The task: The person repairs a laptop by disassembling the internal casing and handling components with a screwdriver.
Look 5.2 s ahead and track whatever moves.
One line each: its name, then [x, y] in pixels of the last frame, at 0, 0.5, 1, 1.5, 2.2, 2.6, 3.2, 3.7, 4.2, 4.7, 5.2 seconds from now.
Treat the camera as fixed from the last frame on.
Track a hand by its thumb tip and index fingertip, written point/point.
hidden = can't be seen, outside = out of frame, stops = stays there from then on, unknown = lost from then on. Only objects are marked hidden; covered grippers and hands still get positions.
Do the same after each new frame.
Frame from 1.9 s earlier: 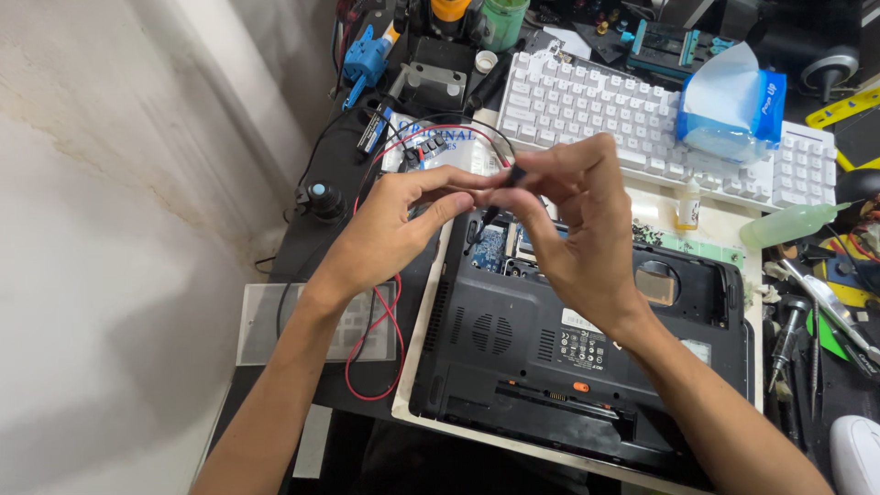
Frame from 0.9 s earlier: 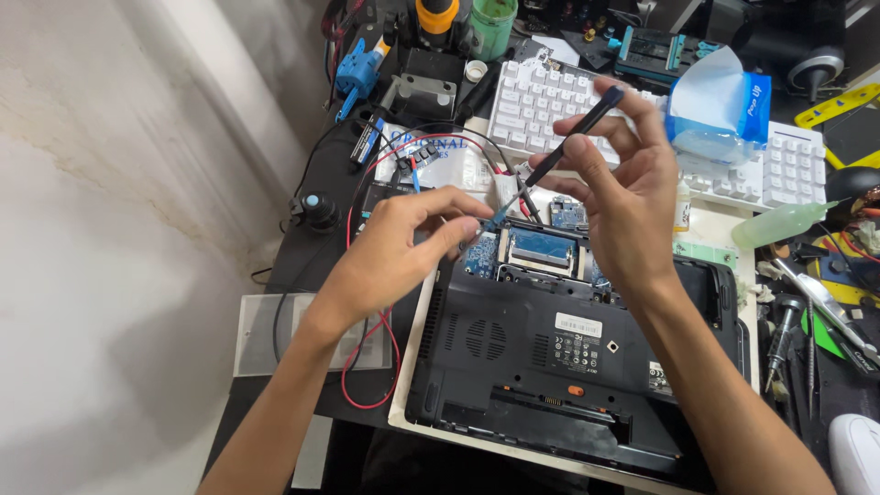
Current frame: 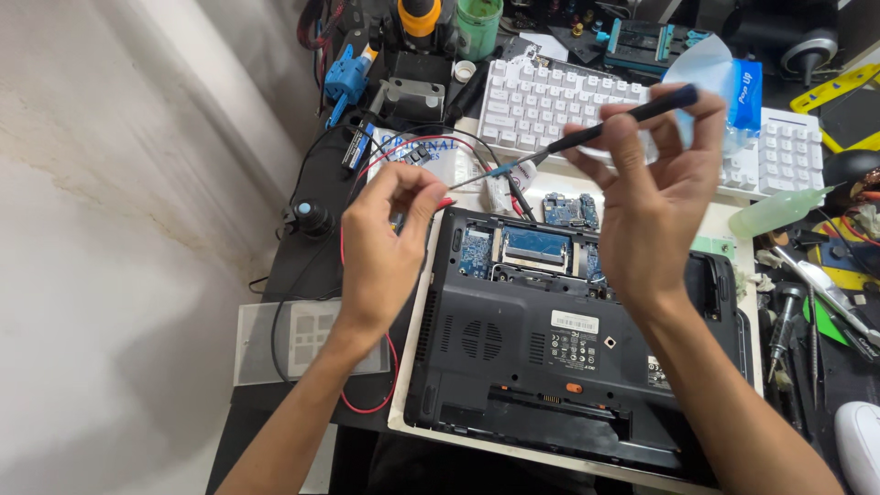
black precision screwdriver: [571, 140] [583, 136] [582, 139] [590, 146] [516, 216] [537, 225] [524, 217] [519, 217] [524, 219] [524, 233] [633, 207]
left hand: [440, 187]/[434, 188] [446, 190]/[442, 192] [446, 191]/[441, 196] [454, 197]/[451, 202] [470, 223]/[471, 217] [510, 249]/[509, 214] [519, 258]/[513, 230] [509, 244]/[524, 230] [518, 251]/[529, 235] [517, 267]/[525, 213] [528, 258]/[521, 258]
right hand: [620, 124]/[650, 102] [644, 116]/[680, 96] [645, 119]/[680, 99] [642, 113]/[677, 99] [527, 214]/[547, 157] [532, 232]/[582, 181] [506, 230]/[539, 183] [505, 234]/[533, 196] [514, 232]/[547, 196] [512, 242]/[553, 188] [686, 182]/[694, 168]

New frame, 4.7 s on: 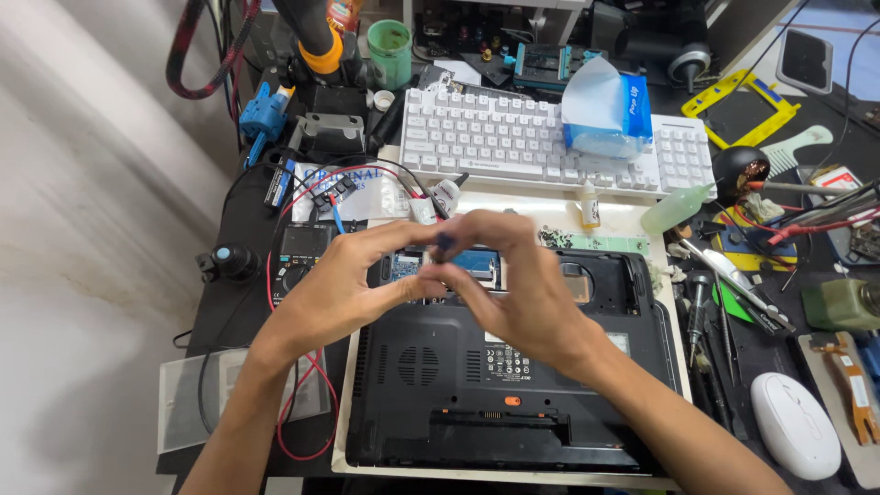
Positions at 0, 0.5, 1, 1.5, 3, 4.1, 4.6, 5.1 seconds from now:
black precision screwdriver: [440, 256] [543, 219] [544, 230] [541, 242] [599, 234] [577, 197] stops
left hand: [441, 289]/[446, 235] [450, 279]/[446, 279] [450, 277]/[446, 276] [464, 293]/[448, 265] [442, 258]/[446, 256] [464, 285]/[444, 211] [465, 277]/[464, 235] [498, 247]/[506, 244]
right hand: [433, 265]/[460, 210] [584, 192]/[590, 177] [585, 198]/[596, 199] [574, 213]/[595, 215] [640, 205]/[691, 209] [598, 180]/[631, 152] [588, 176]/[621, 154] [596, 185]/[621, 165]

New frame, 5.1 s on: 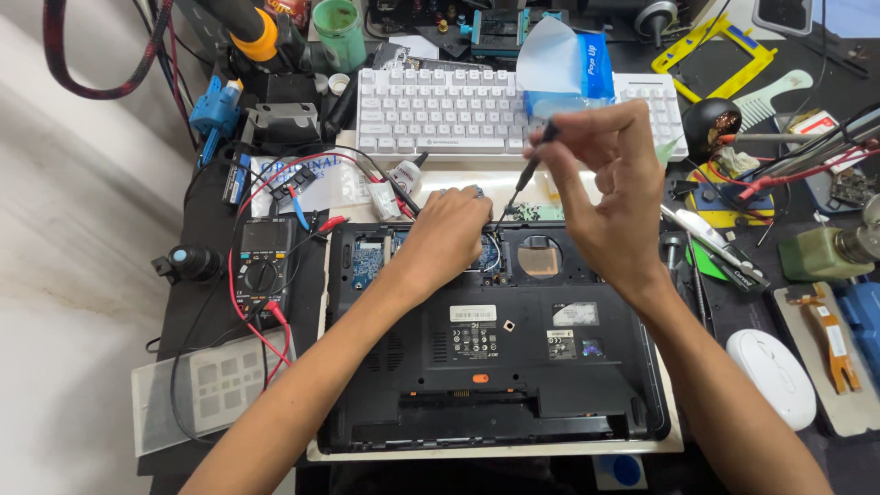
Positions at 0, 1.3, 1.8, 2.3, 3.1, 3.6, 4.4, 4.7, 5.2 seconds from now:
black precision screwdriver: [527, 173] [526, 187] [525, 187] [518, 183] [517, 186] [500, 210] [500, 208] [501, 203] [527, 179]
left hand: [467, 228]/[475, 224] [468, 225]/[480, 215] [470, 224]/[479, 214] [471, 224]/[478, 216] [436, 244]/[451, 236] [427, 262]/[442, 250] [412, 247]/[428, 247] [408, 245]/[428, 241] [379, 227]/[403, 228]
right hand: [546, 156]/[569, 132] [529, 160]/[580, 130] [524, 161]/[568, 137] [528, 163]/[556, 139] [539, 154]/[538, 133] [519, 183]/[531, 166] [522, 191]/[546, 171] [529, 187]/[545, 164] [582, 156]/[590, 144]

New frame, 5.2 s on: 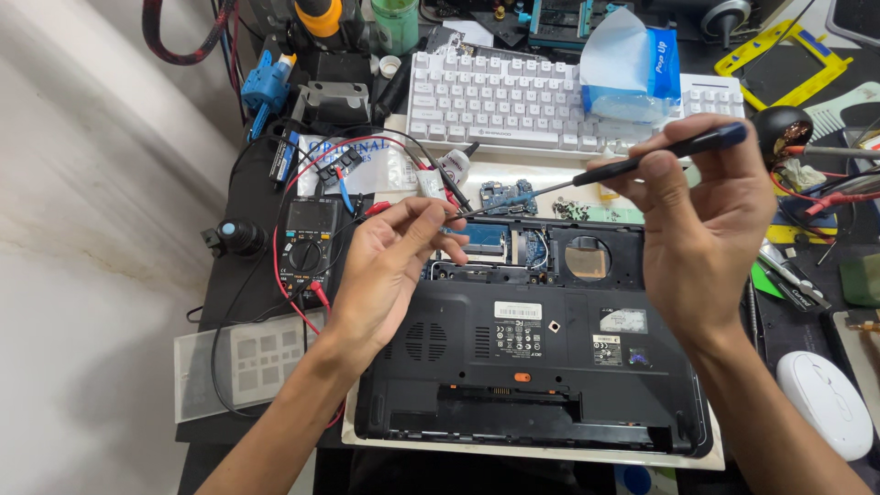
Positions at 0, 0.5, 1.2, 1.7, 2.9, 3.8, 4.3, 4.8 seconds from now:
black precision screwdriver: [594, 175] [607, 179] [543, 165] [450, 160] [440, 156] [437, 156] [441, 160] [484, 130]
left hand: [432, 215]/[453, 217] [453, 226]/[457, 232] [425, 219]/[418, 197] [407, 224]/[419, 210] [404, 229]/[430, 209] [414, 221]/[430, 207] [411, 223]/[427, 209] [432, 211]/[433, 207]
right hand: [659, 155]/[666, 142] [670, 156]/[684, 144] [568, 159]/[628, 112] [466, 152]/[491, 111] [450, 135]/[474, 100] [443, 145]/[462, 106] [448, 132]/[479, 108] [515, 96]/[558, 27]

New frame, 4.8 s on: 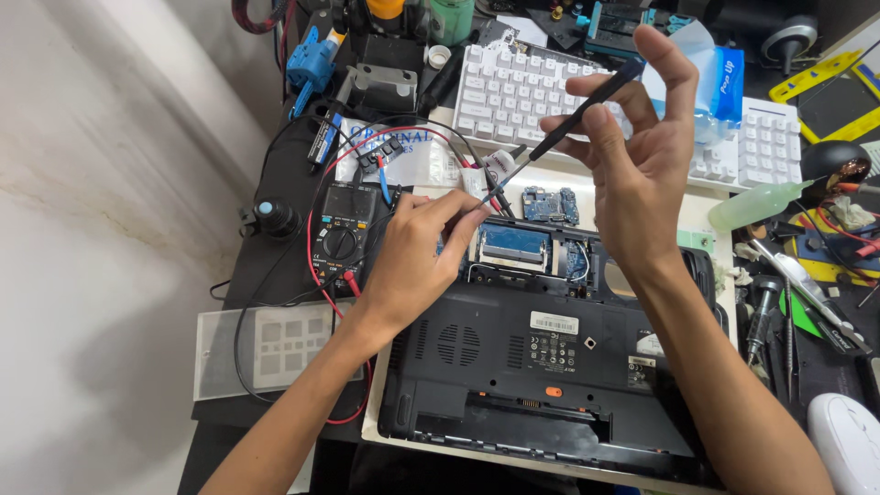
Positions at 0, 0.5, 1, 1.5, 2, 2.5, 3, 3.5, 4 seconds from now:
black precision screwdriver: [549, 142] [548, 150] [548, 171] [678, 290] [728, 366] stops
white computer mouse: [847, 440] [847, 440] [847, 440] [847, 440] [847, 440] [837, 438] [826, 447] [831, 450] [836, 454]
left hand: [482, 218]/[482, 213] [492, 227]/[492, 218] [464, 210]/[464, 210] [525, 260]/[518, 253] [675, 420]/[653, 401] [702, 441]/[708, 400] [717, 461]/[727, 399] [715, 459]/[725, 398] [711, 456]/[721, 401]
right hand: [588, 111]/[644, 44] [583, 121]/[618, 62] [584, 157]/[580, 109] [716, 319]/[704, 288] [733, 375]/[739, 360] [820, 449]/[873, 417] [819, 458]/[868, 428] stops

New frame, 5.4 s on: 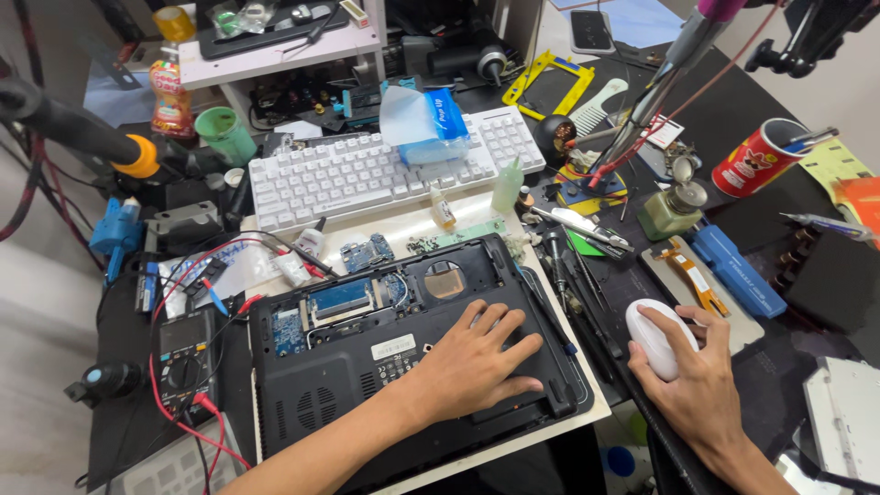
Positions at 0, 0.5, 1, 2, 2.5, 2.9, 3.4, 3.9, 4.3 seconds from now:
white computer mouse: [661, 338] [654, 347] [647, 352] [653, 354] [647, 353] [644, 355] [692, 346] stops
silver laptop optical drive: [853, 415] [853, 415] [853, 415] [853, 415] [853, 415] [853, 415] [853, 415] [853, 415] [833, 400]
left hand: [540, 391]/[532, 342] [540, 390]/[532, 346] [537, 391]/[531, 347] [535, 382]/[532, 345] [534, 381]/[531, 342] [532, 380]/[526, 346] [674, 432]/[667, 408] [791, 477]/[785, 442] [795, 403]/[761, 370]
right hand: [632, 354]/[644, 315] [629, 364]/[639, 320] [625, 372]/[629, 330] [636, 374]/[640, 333] [632, 373]/[630, 333] [621, 373]/[627, 325] [784, 435]/[785, 384] outside [770, 462]/outside

